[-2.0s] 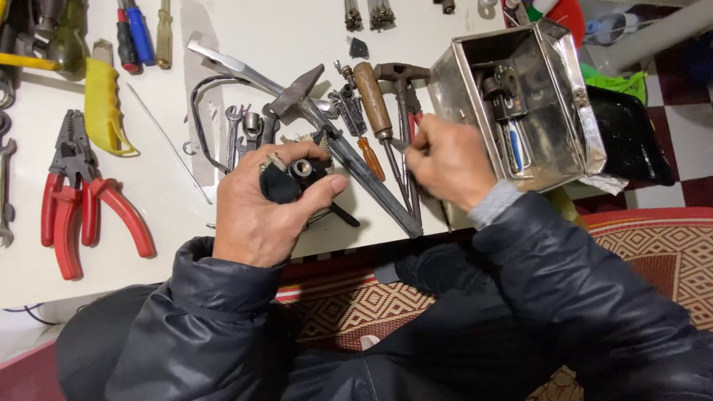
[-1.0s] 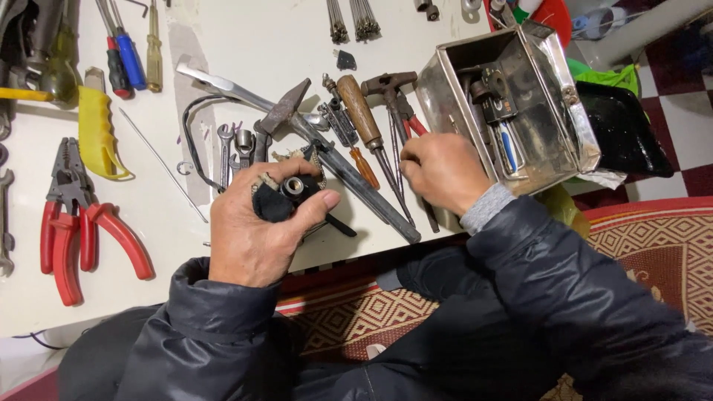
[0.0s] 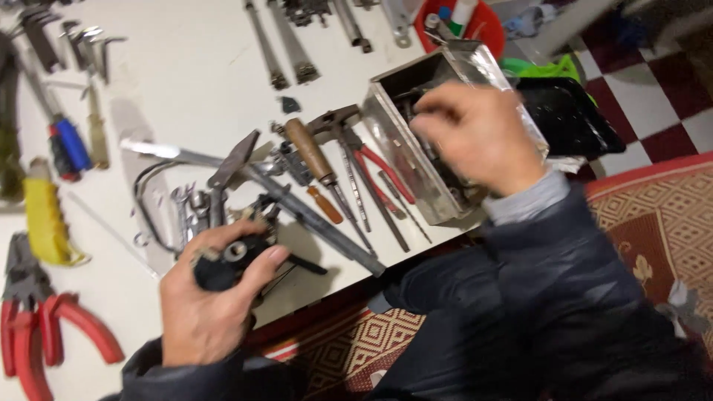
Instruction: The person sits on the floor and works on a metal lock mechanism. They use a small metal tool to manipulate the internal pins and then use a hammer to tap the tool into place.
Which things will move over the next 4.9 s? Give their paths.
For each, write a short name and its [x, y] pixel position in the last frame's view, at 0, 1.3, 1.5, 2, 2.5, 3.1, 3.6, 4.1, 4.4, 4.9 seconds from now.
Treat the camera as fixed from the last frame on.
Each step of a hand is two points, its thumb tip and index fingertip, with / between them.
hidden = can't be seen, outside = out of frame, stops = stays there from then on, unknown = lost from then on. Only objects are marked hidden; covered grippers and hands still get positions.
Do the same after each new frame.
metal lock mechanism wrapped in black cloth: [232, 258] [211, 257] [216, 255] [231, 253] [240, 253] [240, 253] [242, 253] stops
blue and white brush: hidden [473, 152] [465, 146] hidden hidden hidden [463, 128] [457, 127] [454, 145] [454, 145]
hex key set in black holder: [441, 117] [441, 117] [441, 117] [441, 106] [437, 101] [431, 112] stops
left hand: [278, 251]/[260, 231] [253, 255]/[232, 239] [259, 254]/[238, 234] [275, 244]/[257, 235] [283, 244]/[263, 228] stops
right hand: [416, 118]/[415, 106] [471, 153]/[464, 158] [479, 150]/[471, 146] [457, 134]/[452, 136] [443, 126]/[452, 123] [462, 120]/[438, 112] [474, 169]/[464, 164] [476, 161]/[469, 150] [458, 166]/[465, 160] [484, 122]/[487, 105]

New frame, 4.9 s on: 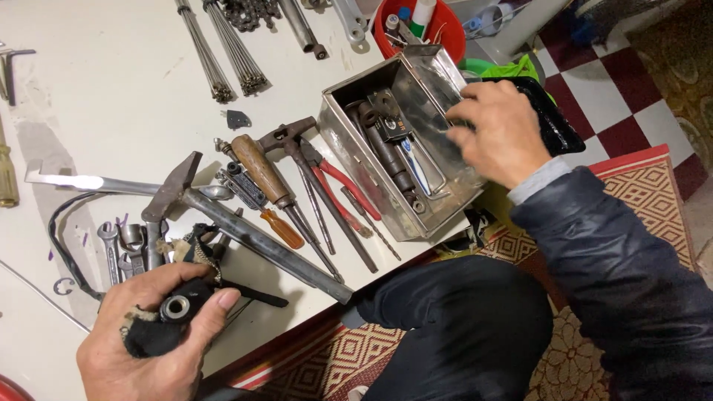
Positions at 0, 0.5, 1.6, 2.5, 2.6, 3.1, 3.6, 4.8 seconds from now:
metal lock mechanism wrapped in black cloth: [175, 311] [174, 311] [175, 312] [167, 321] [168, 326] [174, 327] [202, 329] [234, 315]
long drill bit: [372, 224] [372, 224] [372, 224] [372, 224] [372, 224] [359, 223] [364, 249] [258, 312]
blue and white brush: [416, 165] [416, 165] [420, 141] [434, 166] stops
left hand: [228, 288]/[200, 275] [229, 288]/[203, 273] [229, 289]/[202, 274] [225, 295]/[203, 287] [225, 299]/[205, 289] [227, 315]/[213, 286] [243, 329]/[234, 297] [267, 316]/[249, 287]
right hand: [446, 132]/[448, 115] [419, 159]/[420, 159] [425, 175]/[436, 178] [385, 266]/[380, 263] [392, 249]/[386, 249] [377, 255]/[375, 228] [331, 268]/[334, 260] [223, 328]/[229, 320]

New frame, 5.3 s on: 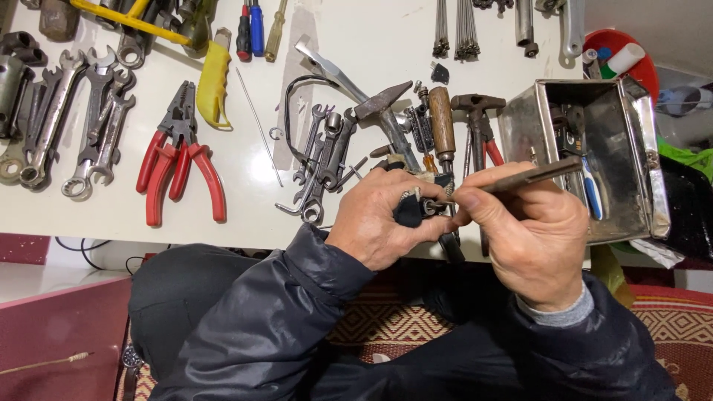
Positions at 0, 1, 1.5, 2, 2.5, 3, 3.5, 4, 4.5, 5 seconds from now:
metal lock mechanism wrapped in black cloth: [420, 207] [418, 210] [415, 209] [419, 212] [419, 210] [418, 212] [417, 211] [420, 213] [420, 226] [426, 244]
long drill bit: [513, 183] [500, 193] [496, 198] [497, 197] [505, 202] [498, 202] [495, 204] [498, 197] [582, 175] [516, 162]
left hand: [451, 223]/[444, 197] [451, 230]/[443, 196] [448, 230]/[438, 198] [453, 231]/[445, 197] [452, 228]/[444, 191] [453, 231]/[447, 197] [450, 231]/[445, 196] [451, 229]/[442, 193] [465, 243]/[459, 217] [467, 264]/[461, 224]
right hand: [459, 188]/[464, 192] [463, 203]/[464, 176] [461, 206]/[458, 183] [457, 207]/[460, 190] [467, 201]/[467, 195] [460, 206]/[459, 195] [461, 206]/[466, 197] [460, 202]/[465, 195] [570, 180]/[579, 156] [533, 195]/[531, 165]

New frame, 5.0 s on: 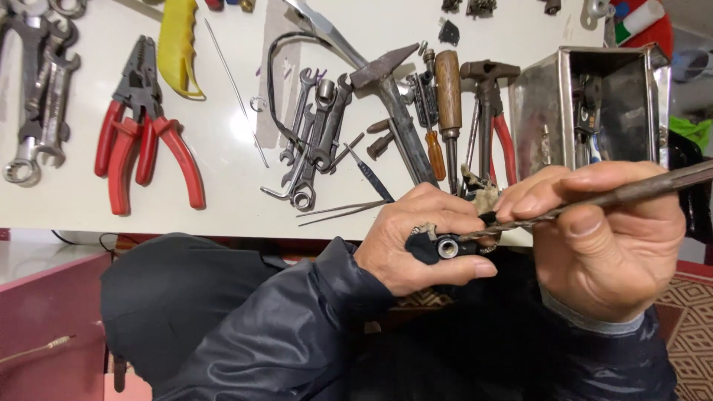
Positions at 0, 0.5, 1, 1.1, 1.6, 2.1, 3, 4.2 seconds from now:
metal lock mechanism wrapped in black cloth: [441, 247] [438, 238] [442, 229] [443, 228] [447, 234] [443, 234] [442, 249] [398, 236]
long drill bit: [596, 203] [549, 173] [500, 209] [510, 207] [526, 207] [518, 203] [444, 143] hidden
slim dark hex key: [348, 149] [348, 149] [348, 149] [348, 149] [348, 149] [348, 149] [348, 149] [364, 143]
left hand: [486, 272]/[482, 229] [480, 262]/[472, 217] [480, 247]/[471, 217] [478, 243]/[472, 214] [492, 251]/[461, 250] [486, 250]/[470, 246] [473, 274]/[462, 270] [428, 257]/[417, 256]
right hand: [579, 212]/[578, 174] [548, 200]/[548, 163] [468, 226]/[461, 199] [469, 224]/[469, 204] [477, 220]/[481, 210] [479, 219]/[479, 208] [447, 147]/[463, 131] [357, 148]/[347, 140]

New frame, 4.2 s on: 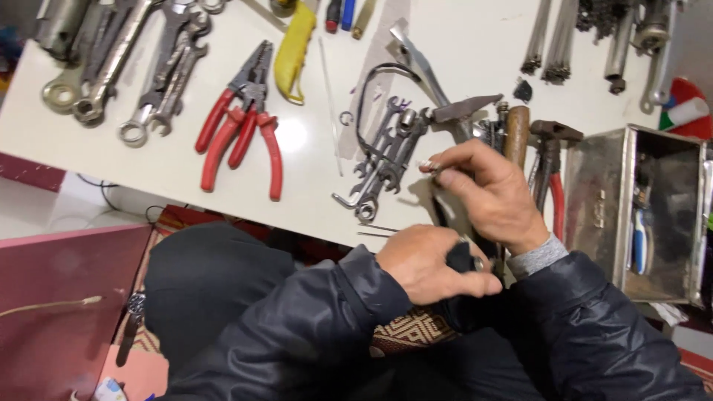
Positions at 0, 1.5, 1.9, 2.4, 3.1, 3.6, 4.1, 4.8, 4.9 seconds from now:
metal lock mechanism wrapped in black cloth: [468, 260] [484, 247] [490, 262] [475, 221] [496, 260] [502, 269] [501, 268] [497, 259] [498, 258]
slim dark hex key: [437, 170] [512, 250] [513, 276] [508, 257] [548, 266] [559, 267] [565, 267] [565, 230] [566, 226]
left hand: [502, 284]/[480, 283] [504, 256]/[492, 231] [511, 280]/[501, 251] [488, 257]/[483, 235] [521, 279]/[520, 255] [541, 302]/[539, 268] [545, 298]/[547, 266] [537, 260]/[545, 237] [534, 258]/[544, 241]
right hand: [444, 173]/[435, 164] [526, 261]/[529, 254] [530, 277]/[527, 266] [513, 261]/[523, 285] [546, 276]/[535, 259] [552, 274]/[544, 257] [553, 276]/[553, 260] [543, 245]/[530, 231] [547, 241]/[532, 225]

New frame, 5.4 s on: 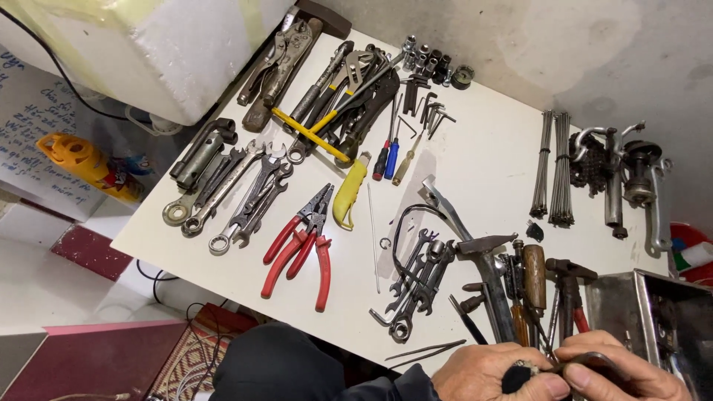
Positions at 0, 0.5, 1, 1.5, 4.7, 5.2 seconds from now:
metal lock mechanism wrapped in black cloth: [521, 376] [523, 385] [523, 387] [524, 387] [468, 315] [472, 316]
slim dark hex key: [590, 358] [582, 374] [574, 378] [571, 374] [452, 187] [452, 187]
thick dark hex key: [414, 97] [414, 97] [414, 97] [414, 97] [442, 116] [543, 296]
left hand: [558, 377]/[560, 371] [557, 390]/[566, 379] [545, 395]/[566, 377] [547, 392]/[552, 376] [508, 301]/[506, 313] [515, 329]/[501, 308]
right hand: [568, 374]/[553, 357] [573, 387]/[551, 374] [568, 372]/[555, 372] [558, 369]/[554, 381] [442, 119]/[449, 87] [543, 309]/[559, 257]

